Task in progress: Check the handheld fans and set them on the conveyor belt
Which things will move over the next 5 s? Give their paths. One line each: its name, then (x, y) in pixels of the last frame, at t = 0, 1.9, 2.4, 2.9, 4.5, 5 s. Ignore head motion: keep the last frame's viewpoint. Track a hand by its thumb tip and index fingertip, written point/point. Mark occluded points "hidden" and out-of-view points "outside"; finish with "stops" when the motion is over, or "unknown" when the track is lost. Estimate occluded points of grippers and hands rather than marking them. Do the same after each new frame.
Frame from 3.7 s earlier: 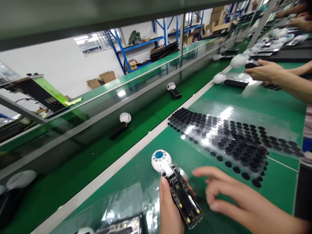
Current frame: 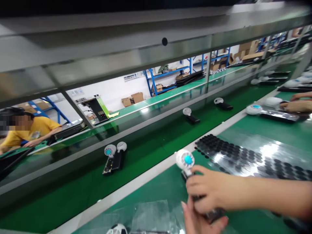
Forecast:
white handheld fan with blue hub and black handle: (194, 181) (201, 202) (201, 200) (204, 201) hidden hidden
white handheld fan with blue hub and black handle: (109, 159) (109, 159) (109, 159) (109, 159) (155, 130) (149, 136)

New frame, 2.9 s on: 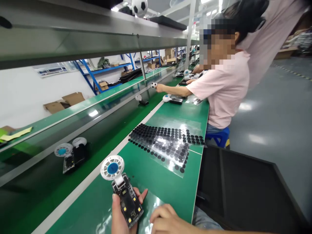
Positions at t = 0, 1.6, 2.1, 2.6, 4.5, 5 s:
white handheld fan with blue hub and black handle: (67, 157) (86, 140) (75, 150) (112, 180) (113, 176) (114, 178)
left hand: (116, 192)/(133, 194) (101, 139)/(93, 139) (93, 148)/(86, 149) (108, 185)/(130, 185) unknown

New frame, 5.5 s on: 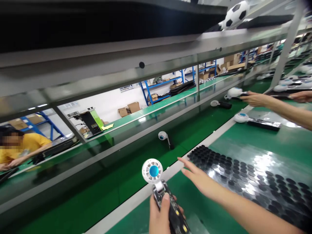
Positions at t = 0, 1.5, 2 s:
white handheld fan with blue hub and black handle: (162, 194) (146, 173) (146, 173)
white handheld fan with blue hub and black handle: (166, 139) outside outside
left hand: (165, 189)/(165, 192) outside/(183, 231) (178, 232)/(179, 226)

